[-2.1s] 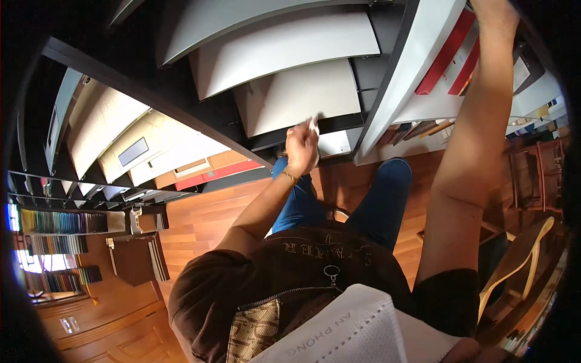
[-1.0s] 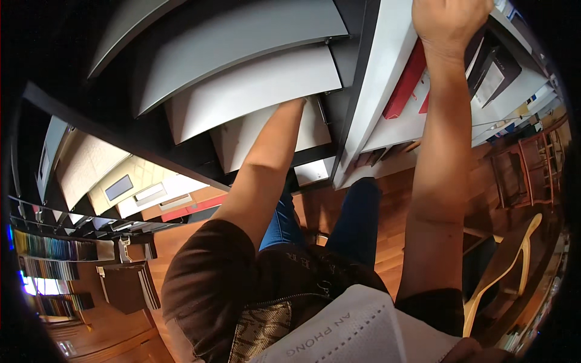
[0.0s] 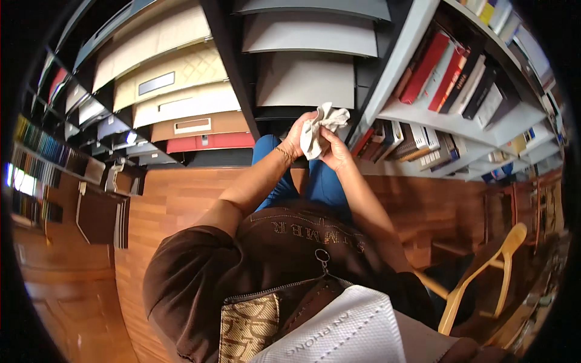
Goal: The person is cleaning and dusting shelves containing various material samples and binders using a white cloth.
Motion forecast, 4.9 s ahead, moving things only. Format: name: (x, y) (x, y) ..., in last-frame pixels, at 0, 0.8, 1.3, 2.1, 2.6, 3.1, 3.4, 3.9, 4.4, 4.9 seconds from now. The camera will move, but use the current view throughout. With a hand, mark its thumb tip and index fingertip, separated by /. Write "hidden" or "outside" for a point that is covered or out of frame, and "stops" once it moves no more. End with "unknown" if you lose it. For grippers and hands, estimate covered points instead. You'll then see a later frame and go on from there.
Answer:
white cleaning cloth: (320, 128) (262, 83) (287, 79) (274, 85) (318, 117) (262, 123) (320, 118) (343, 65) (251, 50) (343, 41)
left hand: (311, 112)/(327, 118) (204, 100)/(205, 99) (187, 55)/(177, 55) (172, 60)/(162, 62) (168, 60)/(161, 65) (172, 63)/(164, 66) (170, 64)/(164, 66) (171, 64)/(159, 68) (175, 59)/(164, 62) (176, 60)/(163, 63)
right hand: (321, 128)/(322, 121) (266, 73)/(270, 63) (273, 62)/(273, 58) (266, 71)/(266, 65) (323, 120)/(322, 115) (269, 121)/(267, 121) (326, 124)/(323, 117) (352, 77)/(348, 65) (263, 57)/(256, 48) (350, 47)/(347, 34)

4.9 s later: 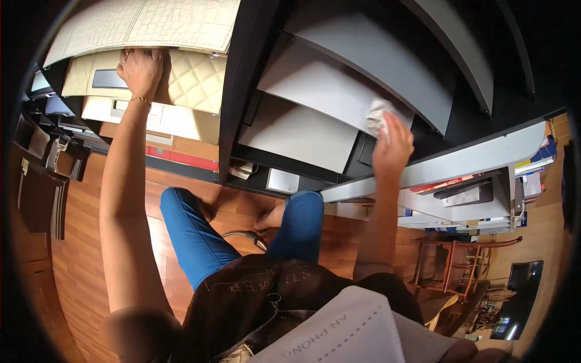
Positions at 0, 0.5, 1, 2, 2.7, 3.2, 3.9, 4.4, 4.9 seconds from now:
white cleaning cloth: (379, 118) (323, 82) (261, 54) hidden (273, 90) (377, 138) (343, 49) (386, 58) hidden
right hand: (382, 129)/(387, 113) (392, 73)/(400, 67) (292, 57)/(284, 46) (319, 42)/(323, 36) (285, 113)/(283, 107) (382, 156)/(380, 149) (350, 73)/(344, 46) (384, 73)/(394, 55) (455, 39)/(448, 29)

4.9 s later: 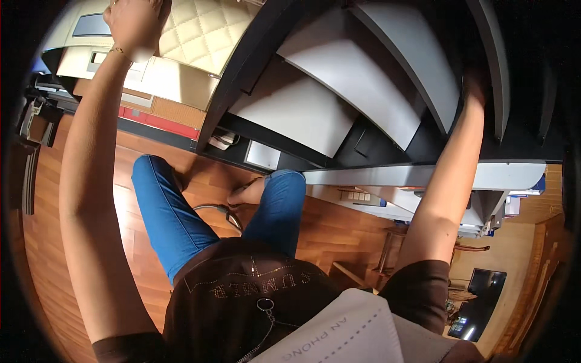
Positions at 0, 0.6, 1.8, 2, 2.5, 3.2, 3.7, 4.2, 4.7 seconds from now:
white cleaning cloth: hidden hidden (507, 127) (500, 102) hidden (494, 78) outside hidden (555, 117)
right hand: (481, 59)/(476, 47) outside (493, 137)/(513, 124) (486, 117)/(505, 98) unknown

